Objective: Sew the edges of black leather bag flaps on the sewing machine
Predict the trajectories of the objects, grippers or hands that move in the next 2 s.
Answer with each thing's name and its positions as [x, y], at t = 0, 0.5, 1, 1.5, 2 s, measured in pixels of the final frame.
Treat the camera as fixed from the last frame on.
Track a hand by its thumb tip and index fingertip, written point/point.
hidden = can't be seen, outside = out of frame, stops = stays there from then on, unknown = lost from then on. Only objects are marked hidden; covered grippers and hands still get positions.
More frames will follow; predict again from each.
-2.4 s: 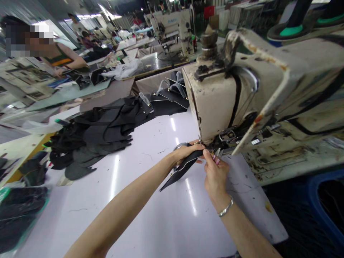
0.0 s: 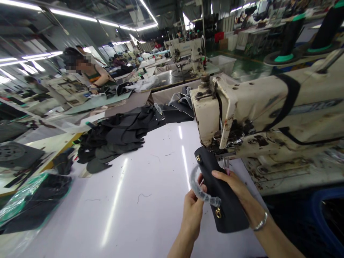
black leather bag flap with wrapped handle: [219, 191] [216, 187] [217, 190] [218, 188] [217, 181]
pink thread snips: [227, 168] [230, 170] [232, 170] [234, 166] [233, 162]
left hand: [206, 183]/[206, 175] [219, 181]/[220, 177] [219, 179]/[207, 166] [213, 161]/[215, 163] [212, 156]/[215, 159]
right hand: [211, 172]/[209, 175] [213, 174]/[215, 175] [220, 170]/[217, 169] [219, 169]/[218, 173] [217, 165]/[217, 168]

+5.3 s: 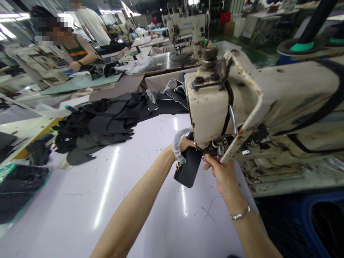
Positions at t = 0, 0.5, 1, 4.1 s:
black leather bag flap with wrapped handle: [189, 159] [191, 162] [198, 164] [199, 158]
pink thread snips: [219, 157] [219, 165] [224, 161] [231, 162]
right hand: [205, 154]/[204, 160] [205, 157]/[204, 168] [204, 160]/[204, 160] [215, 161]/[218, 167]

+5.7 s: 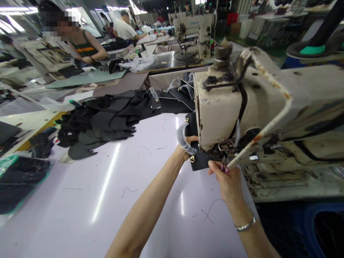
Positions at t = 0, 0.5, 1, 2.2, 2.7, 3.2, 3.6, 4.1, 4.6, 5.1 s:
black leather bag flap with wrapped handle: [196, 143] [193, 141] [191, 142] [193, 174] [180, 174] [175, 168] [175, 167] [176, 165] [182, 163] [177, 165]
pink thread snips: [224, 167] [214, 165] [212, 165] [225, 168] [226, 168] [221, 163] [222, 173] [221, 170] [221, 169] [219, 166]
left hand: [200, 133]/[199, 135] [198, 134]/[196, 133] [194, 136]/[194, 135] [195, 184]/[193, 169] [204, 167]/[206, 159] [203, 158]/[202, 152] [208, 158]/[204, 156] [211, 158]/[209, 154] unknown
right hand: [209, 161]/[209, 172] [204, 157]/[209, 175] [203, 154]/[207, 172] [210, 163]/[218, 175] [209, 164]/[217, 177] [207, 160]/[220, 171] [211, 169]/[219, 183] [209, 165]/[206, 174] [208, 159]/[207, 173] [207, 155]/[204, 169]

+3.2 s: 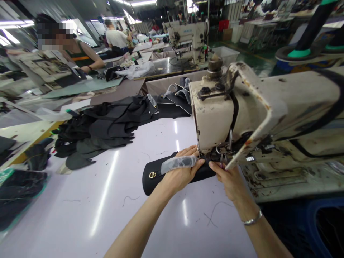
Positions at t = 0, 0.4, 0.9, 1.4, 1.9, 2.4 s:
black leather bag flap with wrapped handle: [176, 172] [176, 171] [177, 169] [182, 167] [178, 169] [177, 170]
pink thread snips: [221, 165] [223, 174] [222, 172] [222, 170] [220, 168] [215, 165]
left hand: [203, 161]/[202, 155] [208, 161]/[204, 159] [211, 160]/[209, 156] unknown
right hand: [208, 163]/[221, 172] [212, 172]/[220, 185] [210, 167]/[208, 176] [208, 162]/[208, 175] [207, 157]/[205, 171] [204, 157]/[198, 169]

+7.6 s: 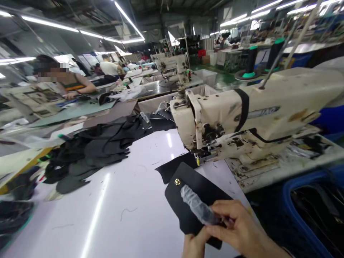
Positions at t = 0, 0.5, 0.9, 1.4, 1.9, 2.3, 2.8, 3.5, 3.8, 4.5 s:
black leather bag flap with wrapped handle: [198, 202] [184, 171] [185, 163] [182, 160] [181, 158] [181, 158] [179, 159] [177, 168] [178, 181] [180, 182]
pink thread snips: [225, 219] [213, 172] [210, 166] [208, 162] [207, 162] [205, 163] [201, 162] [202, 163] [208, 165] [211, 163]
left hand: [214, 222]/[211, 210] [179, 169]/[180, 166] [180, 155]/[180, 155] [179, 149]/[180, 151] [185, 151]/[182, 149] [184, 149]/[181, 147] [183, 150]/[181, 151] [180, 158]/[178, 157] [189, 173]/[192, 181] [197, 171]/[206, 191]
right hand: [206, 228]/[208, 231] [199, 174]/[199, 174] [197, 165]/[199, 176] [194, 160]/[197, 169] [193, 160]/[196, 172] [193, 157]/[193, 168] [190, 155]/[194, 167] [192, 158]/[197, 169] [195, 159]/[203, 171] [198, 161]/[203, 170]

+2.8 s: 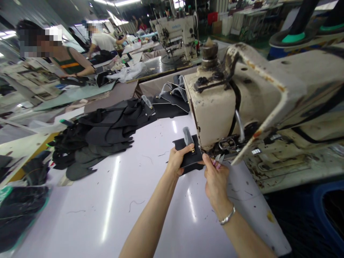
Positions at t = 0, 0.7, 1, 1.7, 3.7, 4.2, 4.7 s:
black leather bag flap with wrapped handle: hidden hidden hidden hidden [177, 138] [181, 99] hidden
black leather bag flap with wrapped handle: [188, 152] [185, 161] [187, 176] [189, 177] [194, 170] stops
pink thread snips: [218, 162] [218, 162] [226, 165] [229, 163] hidden hidden hidden
left hand: [194, 145]/[191, 145] [191, 155]/[188, 152] [202, 174]/[204, 182] [212, 173]/[223, 196] [180, 143]/[172, 122] [185, 102]/[185, 95] [223, 198]/[227, 200]
right hand: [203, 153]/[207, 166] [206, 155]/[211, 169] [210, 158]/[219, 171] [212, 160]/[218, 170] unknown

